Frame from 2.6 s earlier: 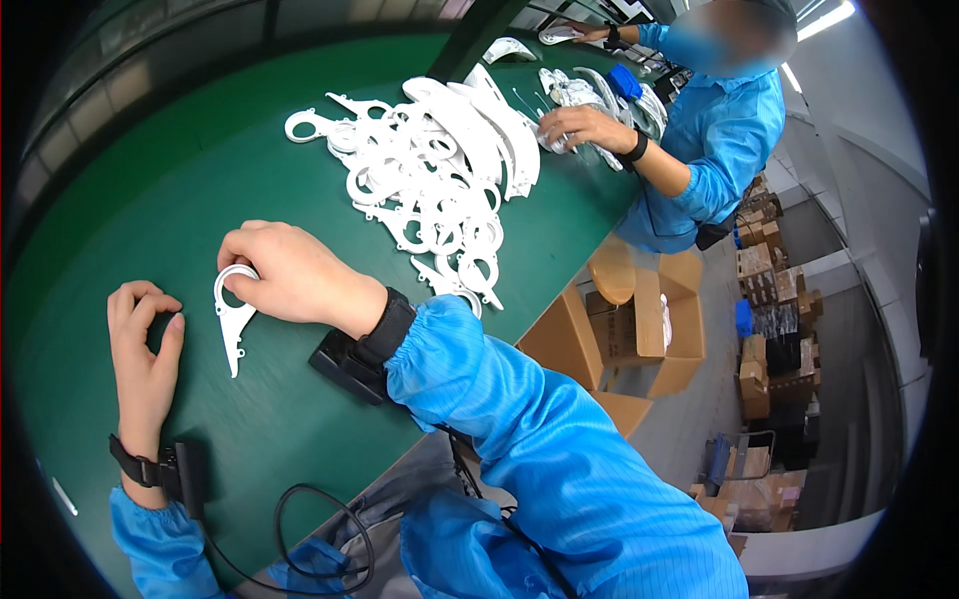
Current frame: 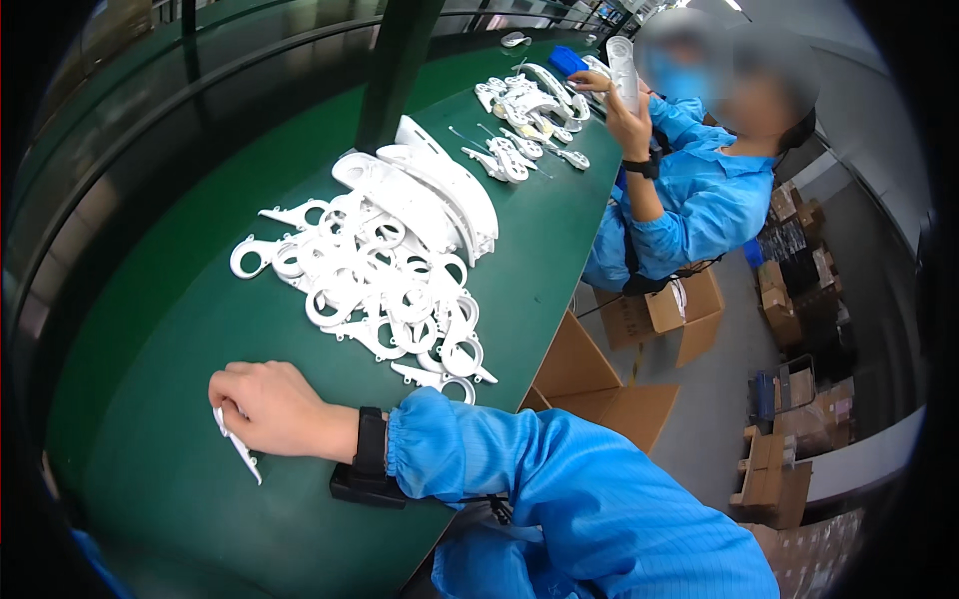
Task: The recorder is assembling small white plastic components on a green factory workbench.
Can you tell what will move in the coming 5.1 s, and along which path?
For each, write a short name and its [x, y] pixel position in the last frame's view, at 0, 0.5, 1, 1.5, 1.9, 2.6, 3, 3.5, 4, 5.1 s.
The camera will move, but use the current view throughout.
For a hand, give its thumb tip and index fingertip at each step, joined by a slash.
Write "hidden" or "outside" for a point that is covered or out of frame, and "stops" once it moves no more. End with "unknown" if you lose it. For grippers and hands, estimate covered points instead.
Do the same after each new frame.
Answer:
white plastic ring bracket with pointed tail: [237, 443] [235, 435] [200, 420] [241, 364] [246, 328] [247, 494] [249, 496] [247, 489] hidden hidden
curved white plastic housing with perforated grille: hidden hidden [45, 412] [226, 510] [232, 527] [241, 538] [235, 539] [243, 531] [212, 551] [109, 388]
right hand: [234, 404]/[231, 404] [233, 393]/[232, 394] [218, 405]/[219, 391] [254, 371]/[261, 341] [281, 352]/[280, 332] [278, 493]/[266, 484] [282, 514]/[260, 487] [307, 527]/[261, 492] [266, 475]/[232, 444] [319, 254]/[317, 222]

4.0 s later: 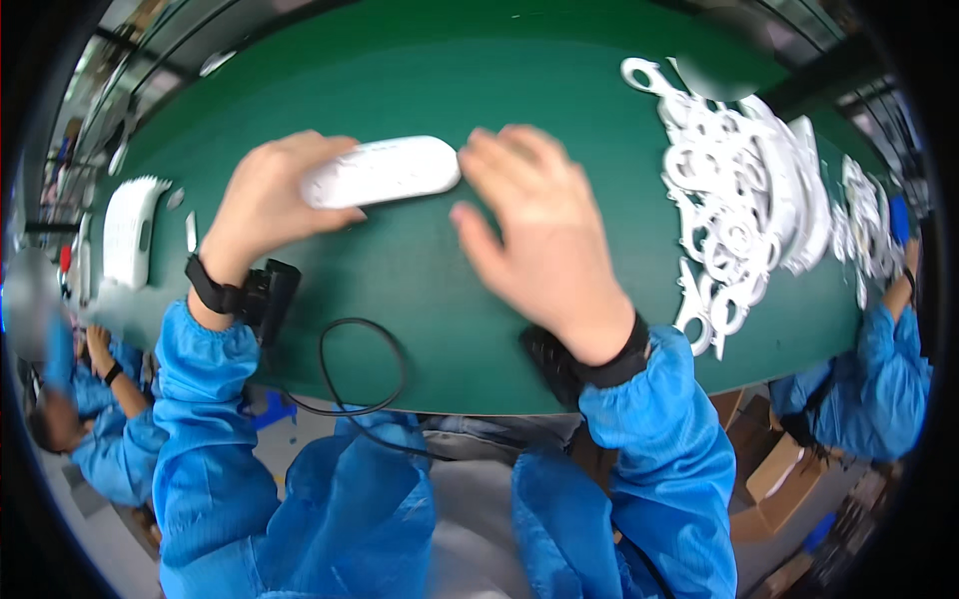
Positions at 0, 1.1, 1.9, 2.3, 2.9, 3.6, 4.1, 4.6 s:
curved white plastic housing with perforated grille: [382, 171] [761, 35] stops
white plastic ring bracket with pointed tail: hidden hidden [482, 134] [571, 138] [520, 137] [520, 137] [481, 142] [548, 156]
white plastic ring bracket with pointed tail: [649, 79] [649, 79] [649, 79] [649, 79] [624, 58] [479, 55] hidden hidden
left hand: [345, 203]/[357, 132] [372, 22]/[349, 1] [397, 29]/[395, 19] [371, 37]/[373, 32] [355, 35]/[348, 17] [441, 34]/[436, 85] unknown
right hand: [487, 204]/[492, 151] [720, 114]/[730, 96] [573, 171]/[577, 134] [558, 143]/[554, 137] [615, 93]/[610, 75] [478, 128]/[464, 111] [523, 133]/[517, 84] [531, 149]/[533, 109]

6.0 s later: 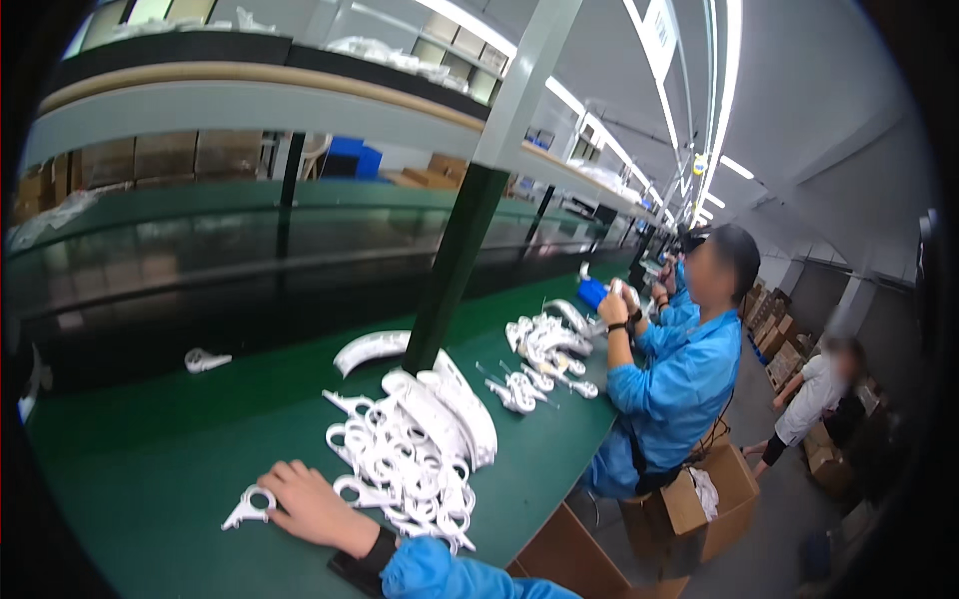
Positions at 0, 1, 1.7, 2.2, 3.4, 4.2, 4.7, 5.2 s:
white plastic ring bracket with pointed tail: [249, 509] [237, 512] [233, 494] [236, 490] [221, 503] [230, 500] stops
right hand: [276, 511]/[263, 484] [283, 515]/[271, 502] [277, 506]/[275, 498] [282, 505]/[281, 497] [255, 519]/[255, 511] stops

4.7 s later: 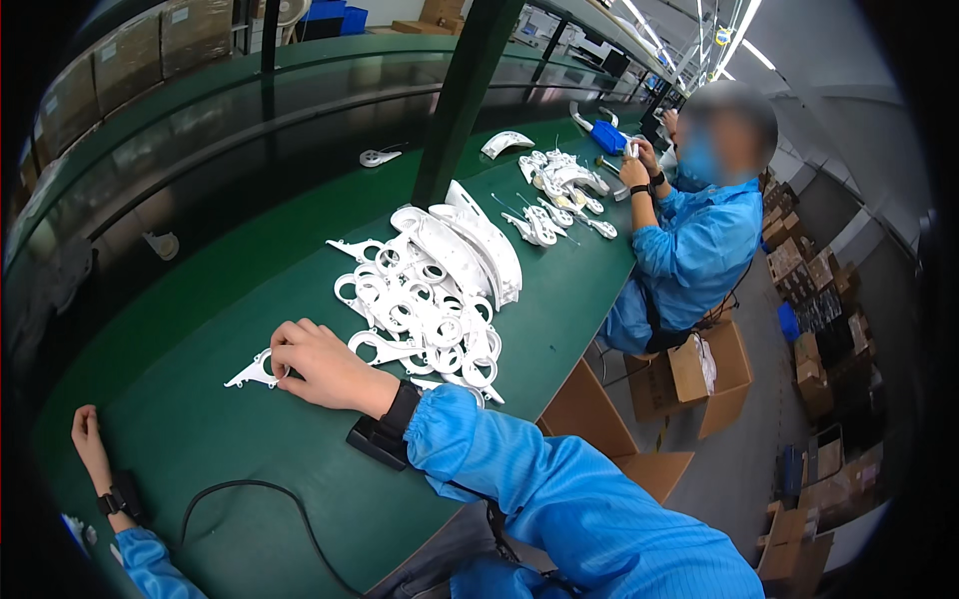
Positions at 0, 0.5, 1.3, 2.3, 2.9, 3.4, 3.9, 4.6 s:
white plastic ring bracket with pointed tail: [255, 371] [257, 371] [257, 371] [255, 372] [251, 377] [254, 380] [284, 339] [281, 343]
left hand: [88, 409]/[93, 412] [89, 409]/[94, 413] [89, 410]/[94, 412] [88, 409]/[93, 413] [89, 415]/[93, 416] [98, 415]/[101, 412] [108, 392]/[110, 388] [110, 395]/[112, 389]
right hand: [286, 383]/[288, 378] [286, 383]/[288, 378] [286, 382]/[288, 377] [283, 384]/[287, 379] [281, 384]/[285, 377] [290, 382]/[294, 373] [317, 352]/[314, 344] [312, 350]/[310, 344]

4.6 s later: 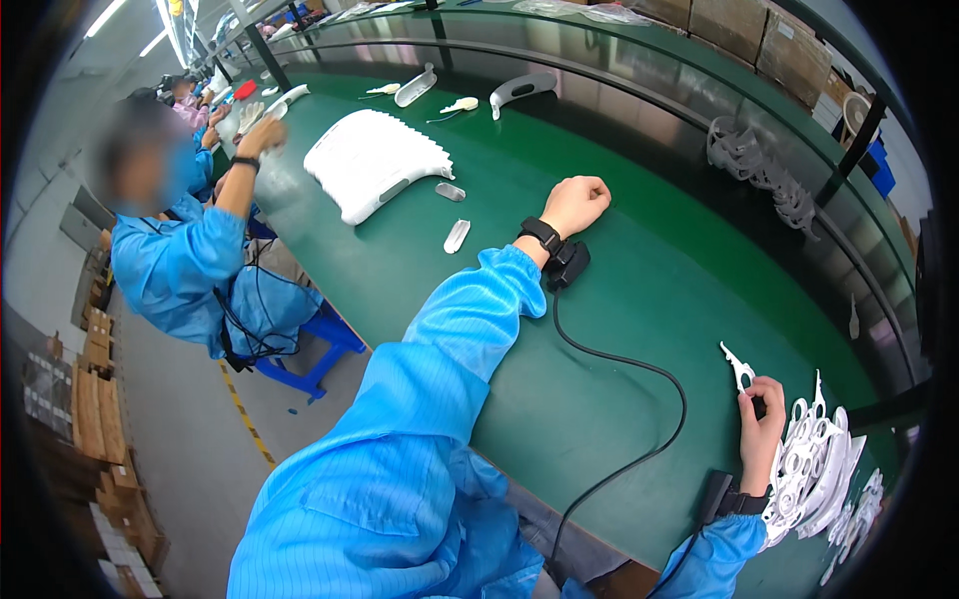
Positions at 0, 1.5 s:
left hand: [603, 199]/[604, 198] [574, 148]/[565, 115]

